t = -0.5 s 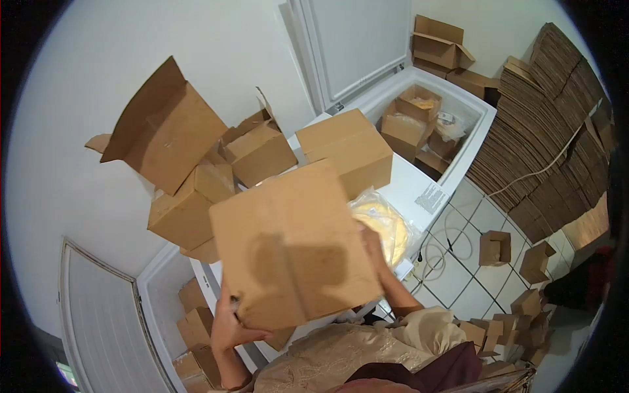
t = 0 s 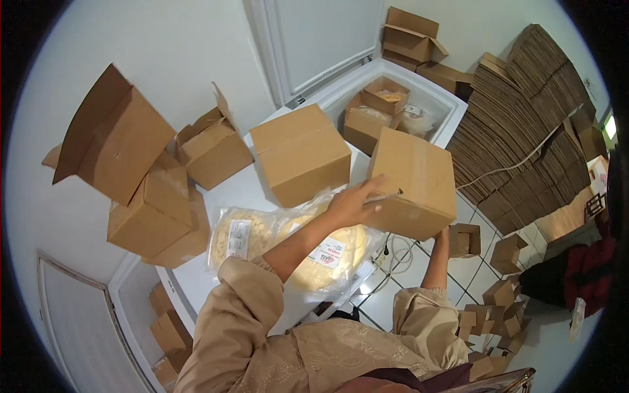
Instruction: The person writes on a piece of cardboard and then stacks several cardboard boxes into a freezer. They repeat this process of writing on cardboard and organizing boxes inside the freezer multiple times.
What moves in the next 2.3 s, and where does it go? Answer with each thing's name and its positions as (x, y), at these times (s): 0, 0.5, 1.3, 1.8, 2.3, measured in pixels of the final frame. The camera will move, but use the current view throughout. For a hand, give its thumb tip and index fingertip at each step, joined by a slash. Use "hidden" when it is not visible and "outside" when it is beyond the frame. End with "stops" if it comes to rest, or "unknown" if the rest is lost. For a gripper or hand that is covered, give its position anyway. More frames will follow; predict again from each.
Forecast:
sealed cardboard box: (411, 184) (405, 167) (402, 143) (398, 158) (394, 178)
sealed cardboard box: (300, 154) (300, 154) (301, 157) (297, 155) (282, 144)
pen: (381, 196) (375, 176) (294, 112) (296, 143) (294, 146)
left hand: (382, 212)/(378, 172) (363, 177)/(365, 160) (298, 124)/(284, 117) (298, 151)/(285, 144) (297, 161)/(289, 139)
right hand: (429, 190)/(420, 181) (442, 187)/(435, 185) (396, 150)/(409, 141) (406, 149)/(409, 140) (386, 174)/(397, 155)

